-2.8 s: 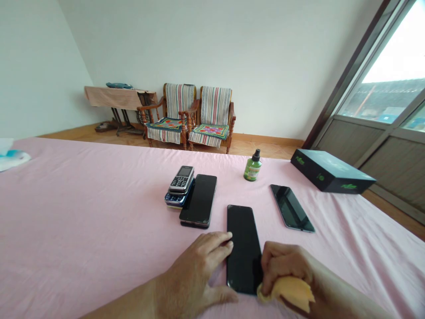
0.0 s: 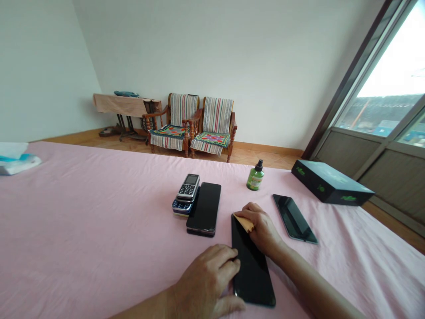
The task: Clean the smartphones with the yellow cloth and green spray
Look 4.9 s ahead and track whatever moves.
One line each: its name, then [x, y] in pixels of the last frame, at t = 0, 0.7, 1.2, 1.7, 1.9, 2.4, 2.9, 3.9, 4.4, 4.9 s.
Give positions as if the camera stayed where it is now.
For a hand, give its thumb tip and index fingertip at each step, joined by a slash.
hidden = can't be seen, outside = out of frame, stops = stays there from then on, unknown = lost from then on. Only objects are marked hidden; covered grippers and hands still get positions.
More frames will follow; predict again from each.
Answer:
blue-backed smartphone: [252, 260] [251, 260] [251, 260] [250, 257] [252, 261] [251, 261] [248, 252] [251, 258] stops
yellow cloth: [244, 223] [260, 247] [263, 254] [258, 243] [256, 239] [246, 241] [261, 296] [261, 222] [284, 296] [245, 220]
left hand: [251, 318]/[249, 267] [246, 318]/[244, 259] [248, 318]/[243, 261] [239, 308]/[243, 263] [240, 311]/[242, 263] [241, 316]/[241, 256] [243, 318]/[239, 247] [252, 318]/[243, 253] stops
right hand: [248, 225]/[232, 218] [258, 248]/[241, 245] [257, 251]/[242, 245] unknown

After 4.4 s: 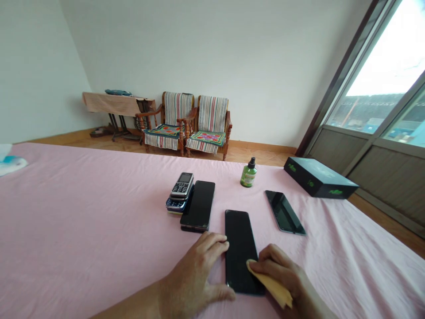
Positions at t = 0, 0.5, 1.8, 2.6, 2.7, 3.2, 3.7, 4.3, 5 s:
blue-backed smartphone: [242, 251] [243, 253] [241, 248] [233, 236] [233, 239] [233, 232] [235, 230] [228, 228] [226, 228]
yellow cloth: [273, 285] [237, 216] [262, 256] [264, 213] [263, 211] [246, 248] [231, 280] [244, 243] [260, 220]
left hand: [239, 308]/[235, 248] [240, 308]/[234, 248] [234, 301]/[241, 256] [218, 263]/[232, 252] [218, 262]/[231, 252] [217, 255]/[229, 242] [217, 256]/[227, 247] [210, 242]/[220, 234] [206, 234]/[215, 222]
right hand: [258, 284]/[246, 273] [242, 219]/[225, 213] [249, 254]/[242, 254] [254, 209]/[248, 203] [255, 207]/[249, 202] [250, 247]/[229, 226] [225, 261]/[213, 255] [245, 239]/[229, 219] [260, 221]/[246, 203]

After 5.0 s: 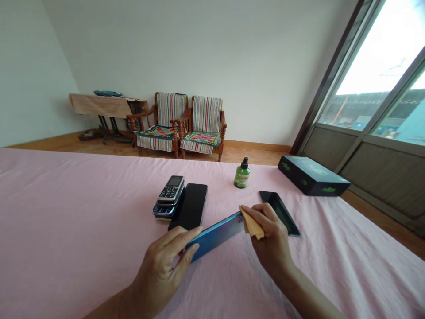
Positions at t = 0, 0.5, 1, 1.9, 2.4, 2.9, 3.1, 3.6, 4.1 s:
blue-backed smartphone: [216, 236] [217, 234] [220, 236] [217, 240] [225, 234] [220, 233] [220, 232] [215, 232] [213, 233]
yellow cloth: [252, 225] [253, 226] [260, 230] [258, 241] [223, 275] [258, 221] [256, 223] [259, 222] [249, 225]
left hand: [195, 244]/[204, 231] [195, 245]/[203, 231] [196, 251]/[208, 235] [199, 254]/[210, 239] [199, 253]/[211, 239] [198, 248]/[207, 235] [197, 249]/[205, 237] [195, 241]/[200, 231] [195, 239]/[198, 230]
right hand: [253, 225]/[238, 207] [250, 225]/[249, 239] [255, 224]/[246, 217] [252, 237]/[241, 228] [232, 265]/[208, 239] [254, 217]/[246, 208] [250, 218]/[250, 235] [258, 222]/[248, 209] [250, 227]/[243, 234]

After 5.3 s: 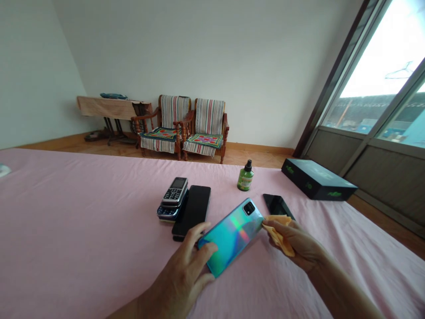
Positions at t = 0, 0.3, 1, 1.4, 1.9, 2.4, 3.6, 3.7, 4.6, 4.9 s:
blue-backed smartphone: [230, 237] [233, 240] [233, 245] [228, 228] [238, 236] [231, 237] [232, 232] [233, 230] [229, 234] [229, 234]
yellow cloth: [280, 233] [281, 233] [279, 233] [280, 219] [271, 218] [258, 229] [234, 254] [228, 262] [265, 222] [259, 226]
left hand: [202, 272]/[220, 252] [205, 263]/[223, 249] [225, 299]/[243, 294] [208, 257]/[220, 244] [208, 268]/[224, 259] [205, 259]/[219, 250] [207, 252]/[216, 241] [206, 252]/[214, 239] [204, 246]/[211, 237] [203, 246]/[211, 236]
right hand: [264, 220]/[264, 223] [267, 217]/[268, 219] [262, 221]/[263, 225] [266, 210]/[264, 209] [263, 213]/[257, 207] [261, 234]/[244, 212] [237, 251]/[219, 232] [232, 256]/[214, 237] [265, 223]/[255, 210] [261, 227]/[247, 212]

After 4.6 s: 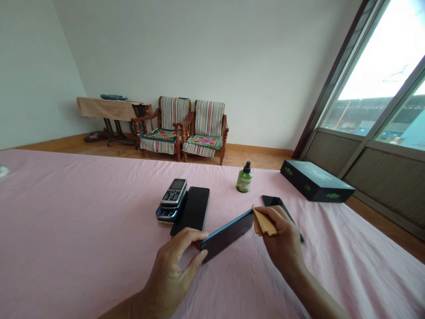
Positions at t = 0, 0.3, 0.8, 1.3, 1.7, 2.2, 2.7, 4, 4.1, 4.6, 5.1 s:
blue-backed smartphone: [227, 236] [227, 235] [224, 235] [227, 228] [229, 227] [231, 227] [233, 229] [226, 236] [225, 236] [221, 236] [221, 236]
yellow cloth: [264, 223] [257, 227] [244, 237] [227, 255] [220, 265] [224, 266] [231, 268] [258, 228] [256, 230] [236, 243] [233, 249]
right hand: [264, 224]/[253, 211] [259, 229]/[246, 214] [241, 233]/[230, 224] [228, 249]/[211, 238] [221, 257]/[201, 244] [225, 258]/[204, 246] [230, 255]/[213, 245] [254, 223]/[246, 214] [252, 225]/[244, 216] [237, 241]/[221, 228] [236, 242]/[219, 230]

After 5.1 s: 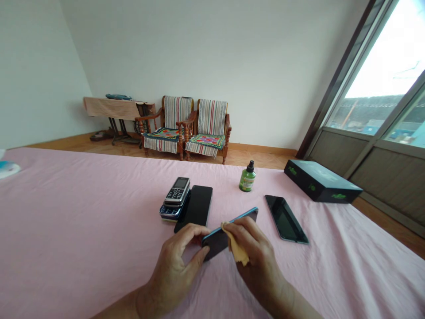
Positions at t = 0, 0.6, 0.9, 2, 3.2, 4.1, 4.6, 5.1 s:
blue-backed smartphone: [224, 234] [229, 234] [229, 233] [233, 229] [242, 221] [227, 216] [230, 221] [240, 212]
yellow cloth: [236, 247] [264, 220] [264, 226] [217, 269] [274, 242] [258, 218] [259, 233] [228, 252]
left hand: [206, 245]/[212, 237] [206, 244]/[213, 237] [205, 247]/[211, 238] [211, 253]/[216, 241] [238, 215]/[245, 210] [219, 203]/[222, 201] [225, 213]/[230, 210] [227, 219]/[237, 215]
right hand: [239, 240]/[222, 228] [260, 214]/[258, 215] [258, 220]/[257, 224] [218, 259]/[205, 249] [270, 232]/[265, 219] [255, 209]/[250, 201] [257, 221]/[250, 206] [233, 240]/[220, 223]

